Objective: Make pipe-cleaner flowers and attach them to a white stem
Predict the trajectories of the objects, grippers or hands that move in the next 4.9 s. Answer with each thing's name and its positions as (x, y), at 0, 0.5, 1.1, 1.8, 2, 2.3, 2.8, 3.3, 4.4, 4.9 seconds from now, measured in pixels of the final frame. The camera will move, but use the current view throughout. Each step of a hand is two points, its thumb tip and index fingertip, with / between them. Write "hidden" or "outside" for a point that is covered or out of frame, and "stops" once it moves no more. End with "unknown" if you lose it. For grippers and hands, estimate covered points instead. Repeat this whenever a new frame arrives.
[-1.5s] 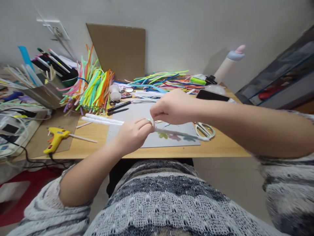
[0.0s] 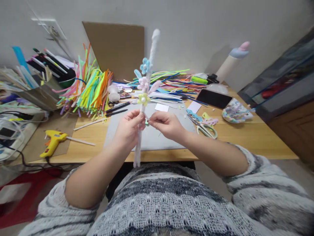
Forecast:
white pipe-cleaner stem with pastel flowers: (144, 104) (142, 110) (139, 108) (144, 115) (142, 115) (143, 115) (143, 115) (142, 115) (142, 117) (141, 114)
small yellow pipe-cleaner leaf: hidden hidden (161, 119) (153, 109) (144, 110) (144, 108) (145, 109) (145, 109) (141, 113) (140, 116)
right hand: (148, 123)/(151, 127) (160, 109)/(156, 114) (161, 119)/(162, 119) (153, 108)/(157, 107) (145, 111)/(146, 109) (144, 109)/(146, 108) (146, 117)/(148, 118) (145, 117)/(146, 118) (143, 120)/(144, 123) (142, 123)/(144, 125)

